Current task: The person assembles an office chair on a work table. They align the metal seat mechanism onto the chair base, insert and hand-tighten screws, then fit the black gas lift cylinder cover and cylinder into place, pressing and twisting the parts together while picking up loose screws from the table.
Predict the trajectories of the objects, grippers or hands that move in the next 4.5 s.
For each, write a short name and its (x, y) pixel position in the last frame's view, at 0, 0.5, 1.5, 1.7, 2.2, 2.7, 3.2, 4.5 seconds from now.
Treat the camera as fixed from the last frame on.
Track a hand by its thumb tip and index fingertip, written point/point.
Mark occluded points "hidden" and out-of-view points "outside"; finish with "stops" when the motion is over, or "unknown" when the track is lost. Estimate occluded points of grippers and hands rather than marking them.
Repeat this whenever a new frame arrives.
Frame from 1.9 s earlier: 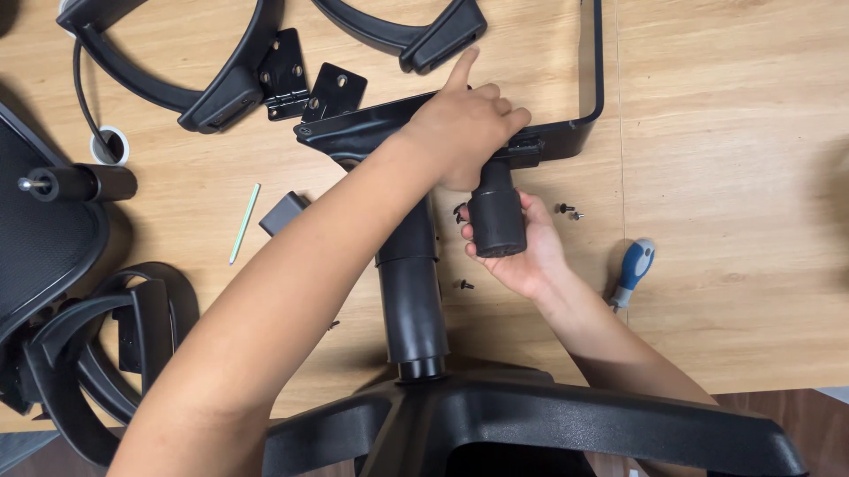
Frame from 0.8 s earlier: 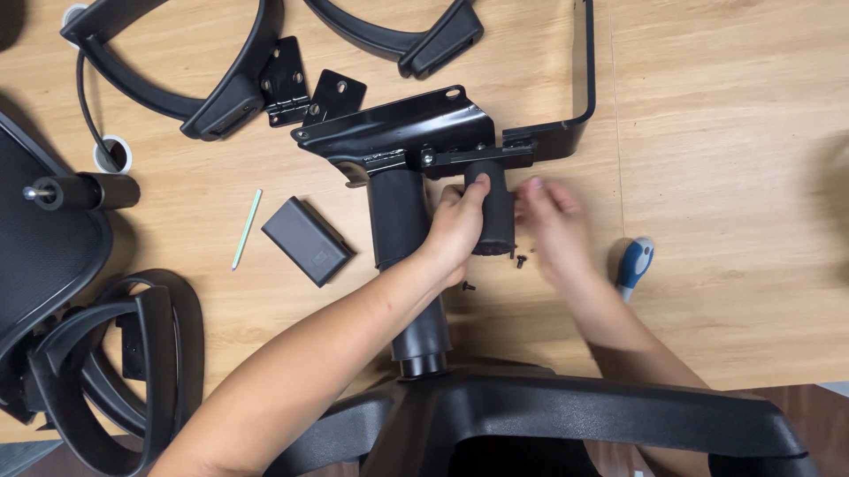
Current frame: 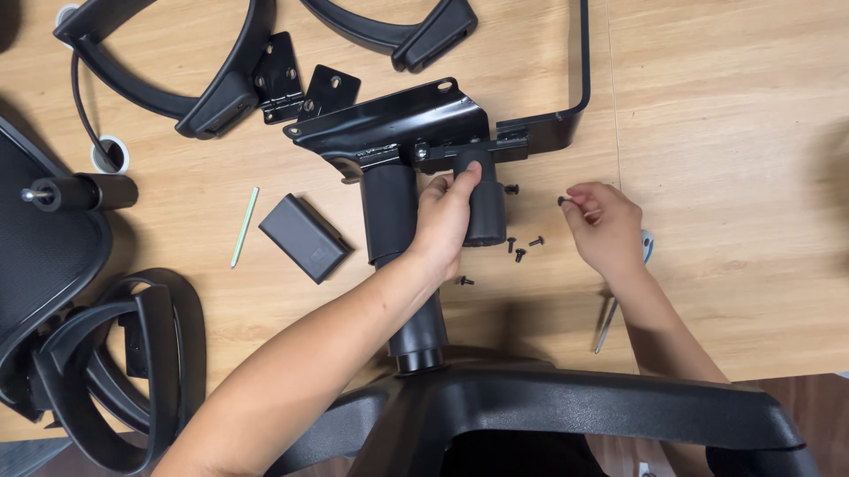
small silver screw: hidden hidden (504, 264) (507, 271) (523, 235) hidden hidden hidden
left hand: (474, 165)/(478, 180) (474, 165)/(474, 175) (478, 149)/(502, 173) (475, 150)/(498, 172) (481, 165)/(481, 175) (473, 156)/(451, 143) (480, 69)/(453, 85) (458, 144)/(470, 129)
right hand: (567, 203)/(571, 192) (578, 196)/(578, 185) (505, 264)/(512, 253) (504, 267)/(511, 250) (529, 202)/(514, 210) (477, 201)/(473, 197) (474, 201)/(465, 197) (495, 177)/(472, 205)

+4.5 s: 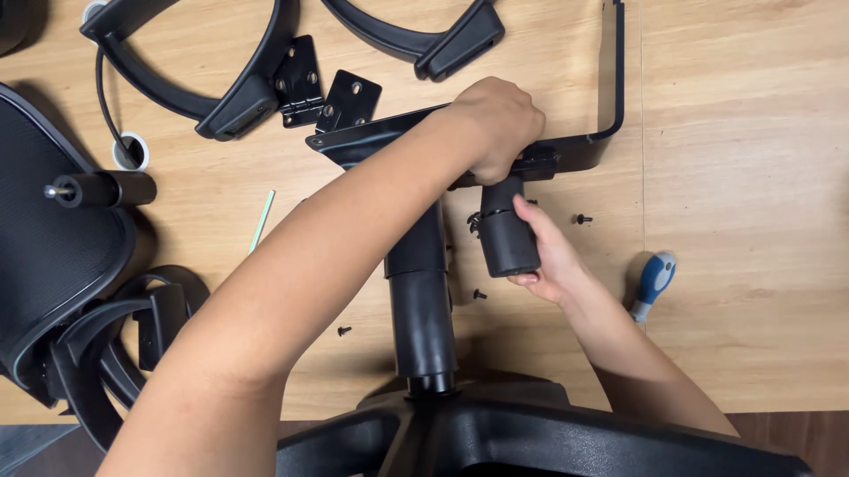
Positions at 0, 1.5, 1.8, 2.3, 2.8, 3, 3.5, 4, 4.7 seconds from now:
black cylindrical tension knob: (507, 232) (571, 312) (562, 257) (506, 223) (518, 225) (518, 223) (515, 251) (502, 255) (490, 262)
chair base with metal seat mechanism: (414, 143) (412, 145) (400, 142) (400, 142) (400, 142) (400, 142) (400, 142) (400, 142) (392, 145)
left hand: (487, 165)/(500, 149) (482, 172)/(530, 128) (569, 237)/(576, 190) (489, 178)/(490, 197) (498, 232)/(498, 194) (500, 258)/(523, 152) (507, 287)/(538, 229) (522, 298)/(516, 230) (513, 253)/(496, 240)
right hand: (522, 199)/(496, 225) (592, 310)/(553, 291) (583, 248)/(538, 221) (550, 218)/(495, 221) (535, 252)/(517, 208) (514, 266)/(527, 196) (493, 275)/(530, 208) (525, 284)/(515, 222) (466, 101)/(487, 115)

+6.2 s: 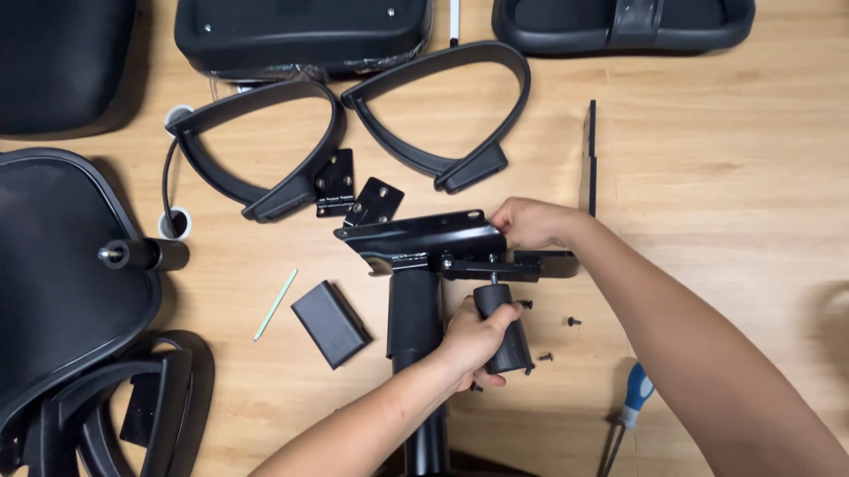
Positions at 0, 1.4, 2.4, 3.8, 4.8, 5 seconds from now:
left hand: (519, 307)/(499, 307) (516, 315)/(505, 315) (517, 295)/(499, 308) (492, 288)/(510, 313) (488, 313)/(485, 303) (489, 317)/(481, 304)
right hand: (495, 251)/(487, 250) (496, 261)/(490, 259) (494, 258)/(492, 259) (492, 254)/(498, 257) (511, 247)/(513, 257) (510, 250)/(502, 261)

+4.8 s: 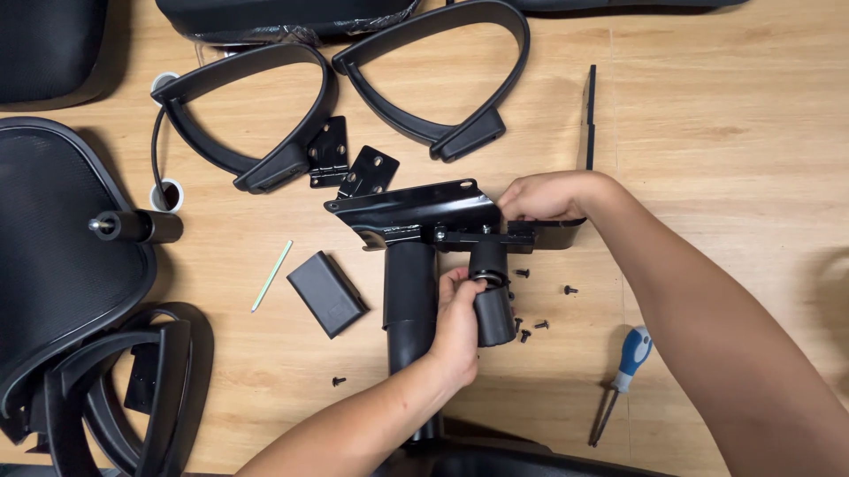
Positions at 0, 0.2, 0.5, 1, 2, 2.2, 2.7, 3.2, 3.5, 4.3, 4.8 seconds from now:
black cylindrical tension knob: (491, 297) (488, 300) (490, 295) (490, 287) (493, 285) (492, 284) (493, 285) (497, 287) (509, 295) (522, 311) (509, 297)
left hand: (481, 284)/(477, 274) (482, 288)/(474, 275) (476, 277)/(478, 270) (496, 262)/(484, 268) (497, 251)/(496, 263) (514, 258)/(496, 267) (517, 267)/(500, 270) (513, 246)/(513, 269) (524, 244)/(527, 269) (533, 267)/(535, 281) (533, 279)/(521, 287)
right hand: (504, 219)/(506, 229) (504, 222)/(495, 233) (497, 220)/(487, 227) (502, 222)/(495, 228) (503, 225)/(494, 231) (502, 223)/(492, 230) (501, 228)/(494, 233) (507, 222)/(490, 230) (511, 221)/(496, 227) (521, 234)/(509, 245) (515, 231)/(501, 240)

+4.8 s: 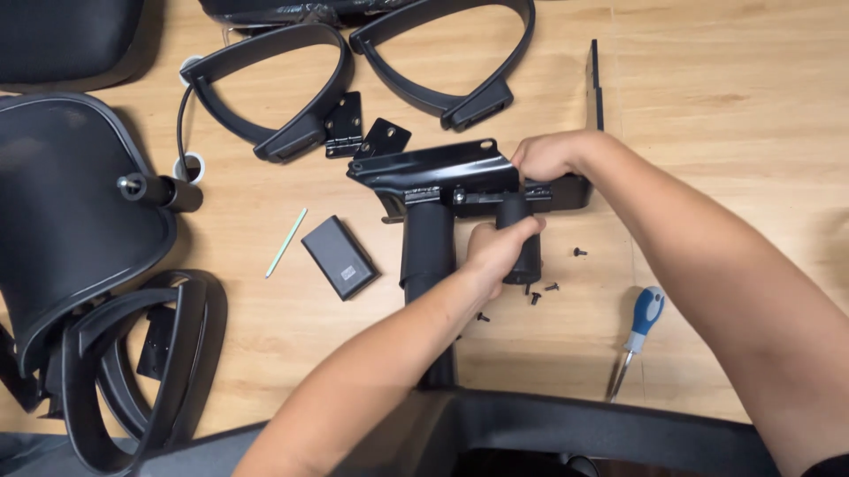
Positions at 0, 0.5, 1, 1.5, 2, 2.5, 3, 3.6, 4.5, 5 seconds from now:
chair base with metal seat mechanism: (439, 178) (431, 173) (427, 169) (428, 169) (429, 167) (437, 167) (436, 160) (436, 164) stops
left hand: (542, 221)/(531, 233) (521, 202)/(516, 223) (527, 206)/(514, 223) (530, 207)/(506, 228) (530, 210)/(507, 227) (532, 218)/(514, 228) (517, 200)/(511, 219) (515, 211)/(518, 225) (533, 206)/(511, 224) (534, 225)/(519, 233)
right hand: (525, 181)/(510, 192) (514, 184)/(504, 186) (502, 180)/(501, 180) (498, 171)/(501, 179) (513, 171)/(514, 181) (536, 201)/(504, 183) (534, 192)/(500, 176) (534, 197)/(503, 182) stops

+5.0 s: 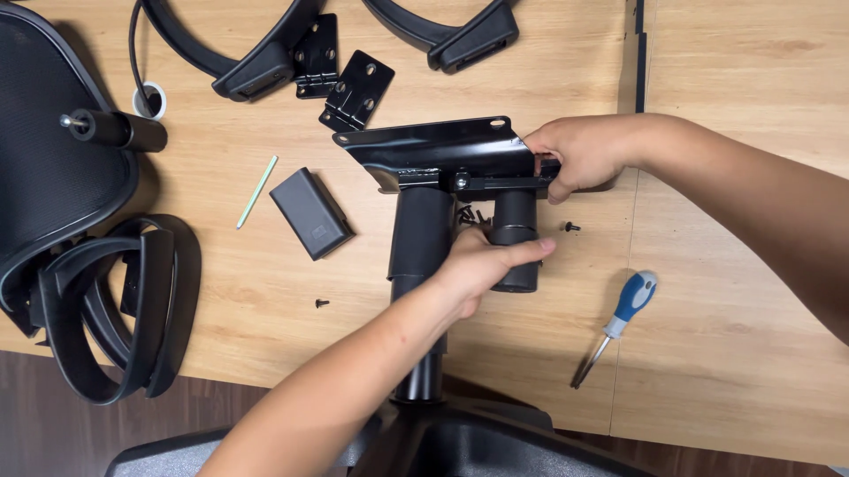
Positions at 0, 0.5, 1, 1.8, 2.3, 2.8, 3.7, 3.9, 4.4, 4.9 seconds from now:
left hand: (548, 243)/(531, 239) (533, 254)/(521, 242) (535, 255)/(517, 240) (554, 250)/(513, 229) (533, 245)/(521, 237) (533, 231)/(500, 215) (553, 245)/(526, 234) (548, 222)/(499, 208) (547, 234)/(531, 240) (549, 237)/(542, 240)

